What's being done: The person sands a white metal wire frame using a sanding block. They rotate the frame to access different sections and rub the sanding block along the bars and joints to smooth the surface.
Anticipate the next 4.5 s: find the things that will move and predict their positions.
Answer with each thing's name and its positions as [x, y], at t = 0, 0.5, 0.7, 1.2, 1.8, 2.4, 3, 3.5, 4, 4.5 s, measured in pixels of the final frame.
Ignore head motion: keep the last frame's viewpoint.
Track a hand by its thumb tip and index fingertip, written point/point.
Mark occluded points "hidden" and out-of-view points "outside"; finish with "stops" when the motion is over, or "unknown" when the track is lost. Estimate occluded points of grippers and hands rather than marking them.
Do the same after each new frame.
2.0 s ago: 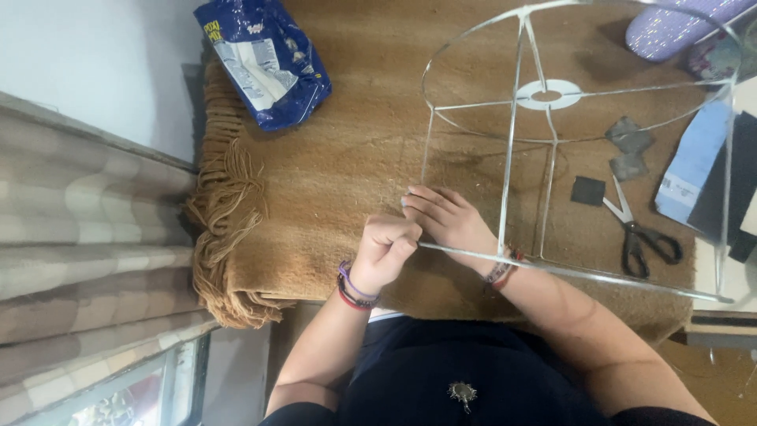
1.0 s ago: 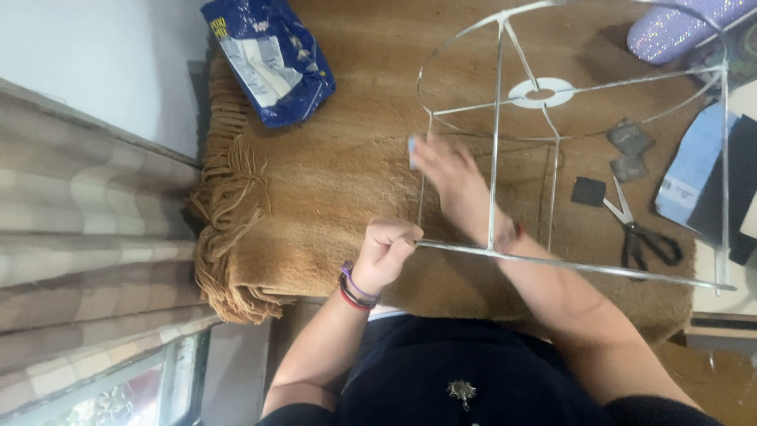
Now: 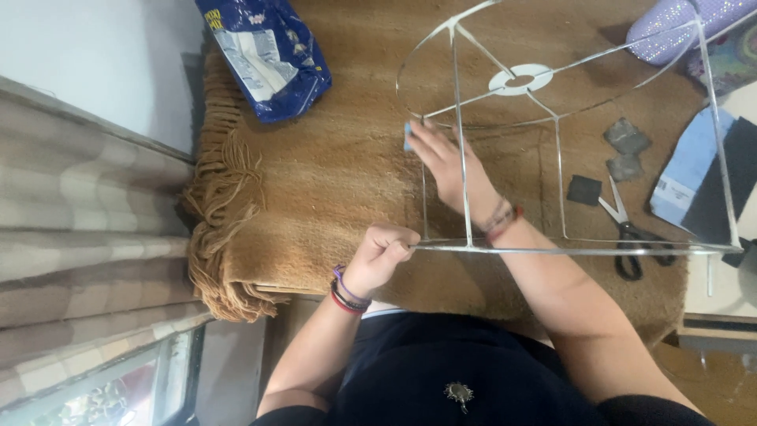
white wire lampshade frame: [556, 140] [547, 148] [535, 127] [567, 141] [573, 151] [532, 130] [495, 115] [480, 108] [476, 107] [471, 109]
small blue-backed sanding piece: [409, 136] [428, 224] [447, 213] [464, 224] [486, 238] [489, 236] [475, 233] [513, 205] [505, 212] [490, 219]
left hand: [411, 238]/[393, 263] [402, 239]/[399, 265] [394, 228]/[403, 258] [474, 260]/[468, 279] [527, 260]/[508, 295] [470, 244]/[468, 279] [403, 216]/[418, 254] [379, 200]/[398, 239] [379, 194]/[397, 234] [399, 207]/[421, 243]
right hand: [447, 167]/[406, 143] [434, 235]/[433, 216] [443, 218]/[444, 197] [515, 250]/[502, 231] [492, 259]/[484, 251] [509, 249]/[490, 241] [498, 251]/[475, 235] [543, 214]/[531, 201] [523, 236]/[501, 219] [510, 236]/[494, 223]

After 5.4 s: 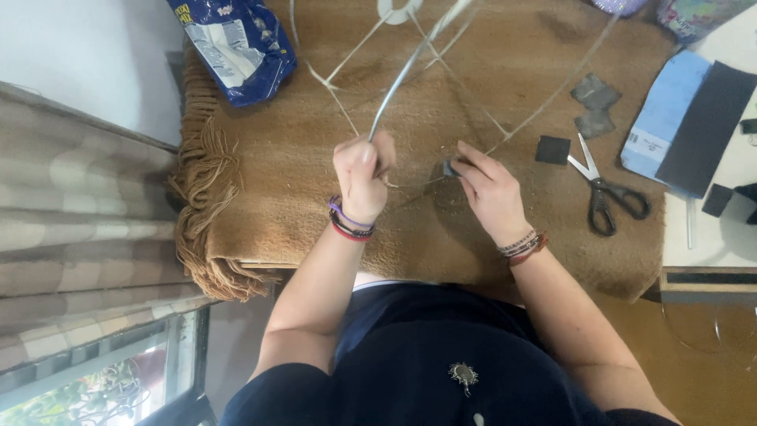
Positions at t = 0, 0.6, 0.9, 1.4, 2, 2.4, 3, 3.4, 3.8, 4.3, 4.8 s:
white wire lampshade frame: [440, 59] [421, 71] [432, 68] [429, 57] [414, 56] [436, 53] [473, 67] [453, 67] [459, 63] [466, 57] [481, 59]
small blue-backed sanding piece: [451, 168] [412, 197] [410, 198] [428, 186] [416, 188] [429, 193] [465, 167] [431, 195] [440, 194] [450, 177] [449, 186]
left hand: [368, 154]/[385, 185] [354, 190]/[381, 213] [366, 193]/[390, 213] [370, 187]/[395, 214] [362, 175]/[389, 204] [383, 182]/[408, 207] [392, 183]/[395, 222] [385, 175]/[393, 220] [386, 168]/[393, 216] [390, 155]/[401, 201] [407, 156]/[418, 201]
right hand: [461, 171]/[456, 166] [425, 204]/[411, 195] [427, 204]/[413, 195] [439, 207]/[424, 192] [432, 205]/[418, 190] [432, 197]/[426, 191] [466, 175]/[464, 170] [439, 204]/[431, 186] [457, 200]/[442, 187] [466, 188]/[455, 180] [465, 188]/[454, 183]

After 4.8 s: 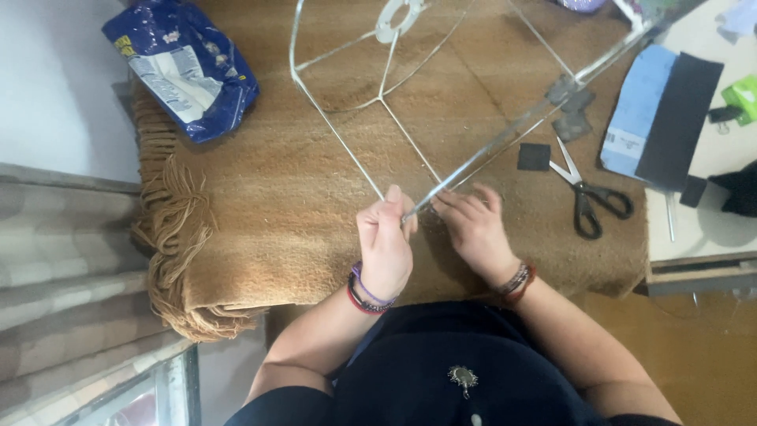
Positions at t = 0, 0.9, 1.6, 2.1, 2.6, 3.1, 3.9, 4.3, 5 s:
white wire lampshade frame: [455, 83] [432, 85] [431, 77] [411, 72] [423, 73] [423, 74] [415, 113] [416, 128] [420, 124]
small blue-backed sanding piece: [434, 205] [420, 214] [431, 193] [439, 182] [437, 193] [440, 190] [406, 224] hidden hidden
left hand: [388, 189]/[404, 235] [380, 187]/[396, 235] [373, 181]/[394, 229] [367, 169]/[384, 221] [368, 177]/[389, 227] [373, 171]/[389, 224] [347, 240]/[325, 221] [395, 243]/[397, 278] [405, 231]/[401, 273]
right hand: [451, 206]/[439, 201] [430, 224]/[417, 219] [438, 214]/[426, 204] [448, 211]/[430, 196] [455, 212]/[437, 201] [464, 200]/[447, 193] [412, 228]/[402, 227] [405, 260]/[400, 259] [421, 248]/[412, 244]

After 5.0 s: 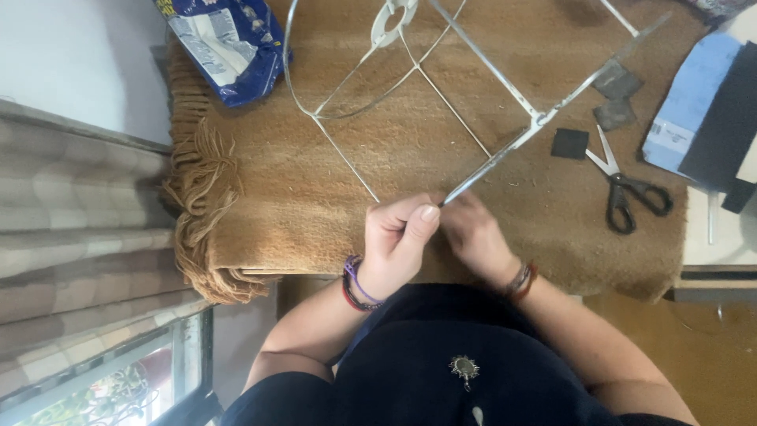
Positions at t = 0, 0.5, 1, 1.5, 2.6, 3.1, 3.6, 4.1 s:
white wire lampshade frame: [459, 89] [462, 85] [460, 83] [457, 79] [451, 94] [524, 99] [445, 76] [453, 76]
small blue-backed sanding piece: hidden hidden hidden hidden [441, 167] [467, 145] [376, 196] [370, 199]
left hand: [433, 200]/[424, 243] [441, 196]/[430, 241] [440, 190]/[427, 239] [441, 189]/[427, 239] [379, 40]/[389, 27] [321, 147]/[349, 173] [287, 158]/[315, 200] [290, 173]/[318, 213]
right hand: [440, 229]/[432, 224] [435, 239]/[422, 232] [434, 235]/[424, 227] [491, 195]/[480, 188] [443, 165]/[438, 160] [468, 139]/[466, 132] [390, 202]/[378, 198] [393, 202]/[380, 208]

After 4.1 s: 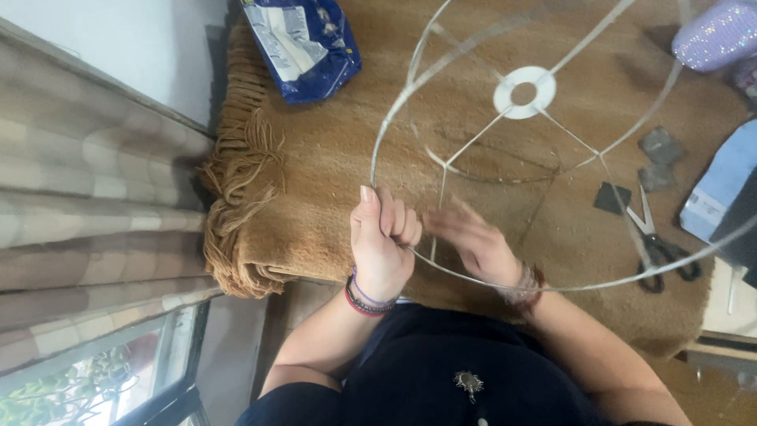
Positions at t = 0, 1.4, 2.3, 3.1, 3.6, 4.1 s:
white wire lampshade frame: [550, 124] [504, 106] [478, 101] [474, 100] [481, 96] [621, 95]
small blue-backed sanding piece: [426, 222] [466, 213] [491, 208] [490, 206] [483, 196] [634, 153]
left hand: [363, 187]/[382, 231] [380, 151]/[406, 195] [486, 209]/[480, 208] [483, 209]/[472, 214] [483, 205]/[468, 212] [442, 165]/[405, 127]
right hand: [449, 230]/[434, 233] [469, 208]/[447, 201] [494, 205]/[485, 200] [494, 205]/[481, 196] [497, 203]/[489, 195] [627, 147]/[615, 146]

